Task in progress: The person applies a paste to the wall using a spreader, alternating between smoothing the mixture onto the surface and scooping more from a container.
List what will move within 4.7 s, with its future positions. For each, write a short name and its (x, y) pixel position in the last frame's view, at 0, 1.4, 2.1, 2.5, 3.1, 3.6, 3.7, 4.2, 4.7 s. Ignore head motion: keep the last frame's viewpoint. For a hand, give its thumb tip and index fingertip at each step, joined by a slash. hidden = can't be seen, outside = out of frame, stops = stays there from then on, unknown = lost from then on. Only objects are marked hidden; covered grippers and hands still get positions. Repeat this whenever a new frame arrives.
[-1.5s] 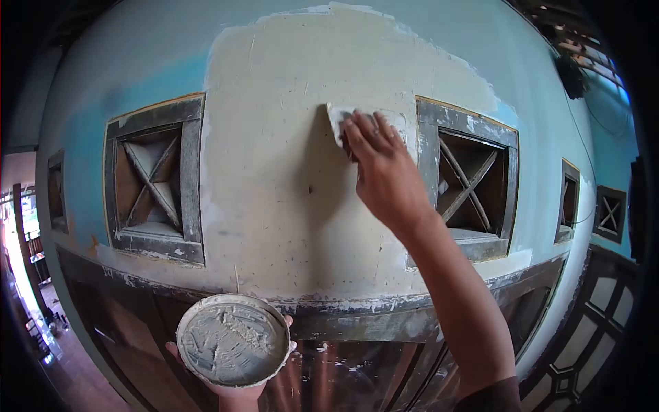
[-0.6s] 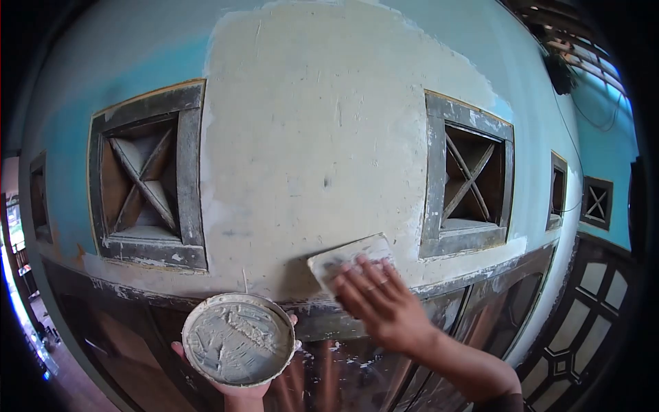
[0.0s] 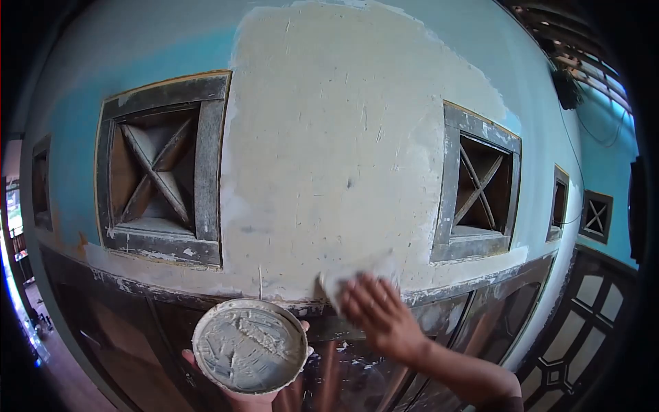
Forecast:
round paste container lid: (249, 346) (376, 386) (423, 368) (431, 368) (410, 371) (356, 377) (346, 376) (165, 295) (164, 315)
red plastic spreader: (355, 283) (432, 388) (461, 374) (458, 373) (484, 299) (432, 181) (424, 171) (399, 140) (404, 135)
left hand: (184, 351)/(244, 300) outside/(370, 353) (420, 400)/(405, 339) (439, 397)/(414, 343) (386, 399)/(389, 339) (314, 407)/(350, 339) (295, 403)/(340, 336) (100, 326)/(130, 260) (99, 336)/(127, 270)
right hand: (369, 307)/(349, 282) (443, 370)/(434, 370) (466, 359)/(456, 358) (461, 359)/(450, 357) (501, 292)/(495, 283) (431, 215)/(419, 180) (423, 205)/(409, 167) (394, 175)/(377, 138) (399, 170)/(381, 133)

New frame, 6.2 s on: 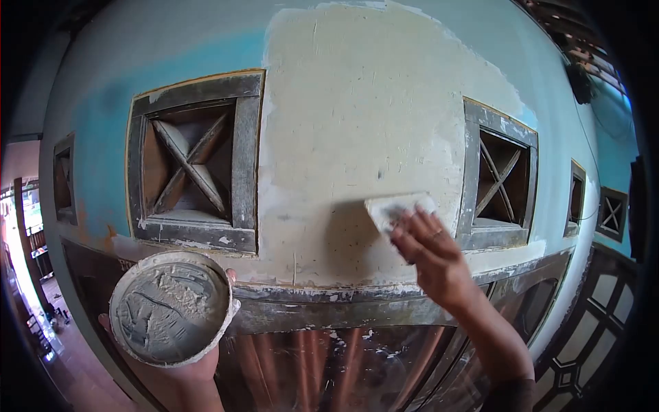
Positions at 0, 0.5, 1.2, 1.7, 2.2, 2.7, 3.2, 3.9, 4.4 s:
round paste container lid: (171, 308) (190, 310) (195, 322) (207, 329) (218, 326) (297, 364) (376, 364) (415, 352) (430, 350)
red plastic spreader: (402, 218) (383, 241) (366, 302) (409, 222) (440, 155) (437, 326) (441, 362) (465, 358) (467, 355)
left hand: (123, 328)/(148, 274) (126, 326)/(161, 267) (225, 328)/(210, 276) (156, 347)/(201, 288) (166, 341)/(218, 286) (231, 377)/(307, 323) (335, 385)/(369, 324) (412, 396)/(387, 312) (443, 390)/(398, 319)
right hand: (414, 238)/(395, 217) (388, 271)/(368, 250) (378, 329)/(352, 312) (413, 253)/(395, 230) (445, 187)/(431, 160) (449, 336)/(446, 325) (452, 340)/(442, 340) (469, 337)/(457, 339) (469, 332)/(457, 335)

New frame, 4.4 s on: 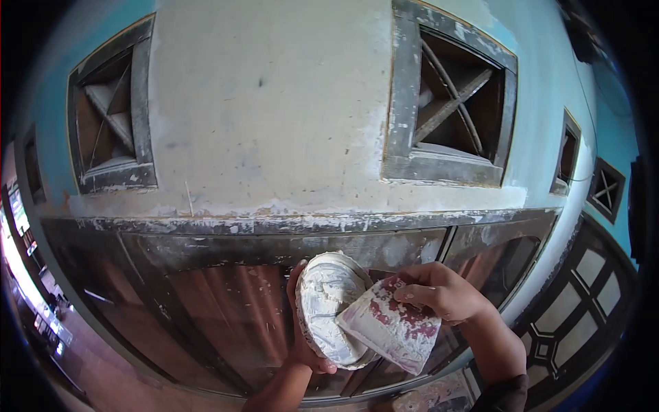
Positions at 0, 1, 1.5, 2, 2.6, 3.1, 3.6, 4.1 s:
round paste container lid: (332, 307) (320, 309) (338, 309) (271, 316) (98, 251) (68, 247) (67, 241) (77, 227)
red plastic spreader: (392, 321) (397, 324) (387, 321) (433, 193) outside outside (279, 4) (257, 88)
left hand: (334, 368)/(303, 260) (291, 371)/(292, 253) (339, 370)/(305, 268) (203, 357)/(264, 258) (79, 258)/(97, 205) (50, 265)/(59, 202) (43, 273)/(48, 208) (48, 257)/(58, 192)
right hand: (397, 292)/(383, 291) (400, 296)/(388, 295) (392, 291)/(376, 288) (471, 174)/(463, 167) (322, 1)/outside (321, 21)/outside (308, 29)/(262, 1) (291, 113)/(250, 82)

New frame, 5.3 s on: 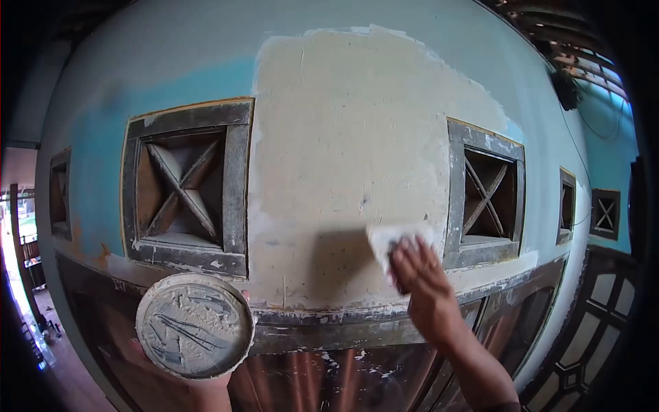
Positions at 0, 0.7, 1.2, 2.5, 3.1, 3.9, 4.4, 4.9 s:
round paste container lid: (195, 325) (195, 326) (201, 324) (198, 341) (278, 364) (407, 393) (413, 376) (416, 376)
red plastic spreader: (402, 250) (410, 184) (400, 188) (376, 301) (404, 313) (462, 381) (463, 380) (446, 382)
left hand: (142, 359)/(172, 287) (135, 348)/(176, 286) (136, 354)/(176, 286) (156, 362)/(191, 304) (212, 380)/(273, 321) outside/(387, 368) outside/(387, 345) (421, 390)/(398, 348)
right hand: (414, 278)/(393, 246) (425, 227)/(402, 189) (412, 229)/(389, 195) (392, 323)/(368, 301) (415, 341)/(402, 318) (471, 369)/(462, 363) (470, 369)/(453, 363) (453, 370)/(436, 364)

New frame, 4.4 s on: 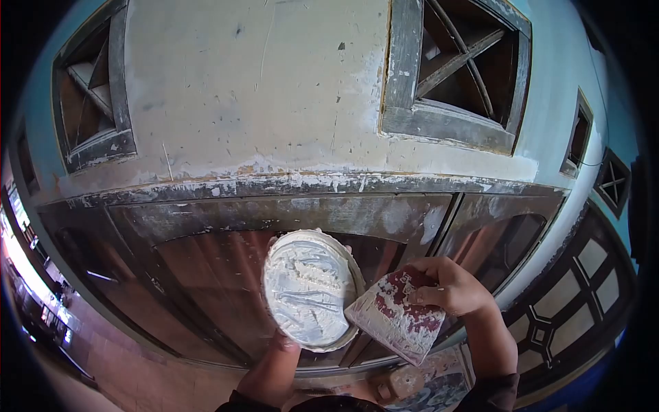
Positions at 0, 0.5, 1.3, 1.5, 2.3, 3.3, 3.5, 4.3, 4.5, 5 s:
round paste container lid: (312, 290) (328, 289) (244, 285) (215, 277) (158, 249) hidden hidden hidden hidden hidden
red plastic spreader: (398, 312) (372, 309) (398, 95) (379, 85) (367, 90) (347, 151) (371, 71) (316, 120) (300, 146) (298, 170)
left hand: (280, 349)/(292, 233) (318, 316)/(318, 239) (198, 334)/(225, 236) (169, 327)/(198, 226) (127, 239)/(150, 195) unknown
right hand: (410, 299)/(391, 281) (385, 294)/(364, 276) (417, 153)/(397, 96) (376, 131)/(361, 80) (353, 140)/(337, 94) (339, 190)/(323, 148) (354, 128)/(334, 76) (305, 162)/(290, 117) (298, 180)/(282, 134) (298, 206)/(273, 172)

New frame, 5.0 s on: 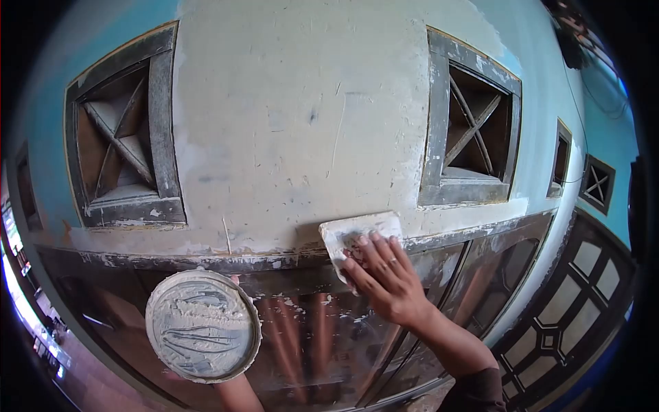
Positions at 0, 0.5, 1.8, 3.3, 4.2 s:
round paste container lid: hidden (200, 326) (368, 367) (254, 342) hidden
red plastic spreader: (362, 245) (374, 240) (426, 351) (378, 186) (343, 158)
right hand: (360, 274)/(346, 250) (372, 267)/(355, 245) (437, 333)/(425, 331) (404, 218)/(389, 187) (356, 199)/(323, 163)

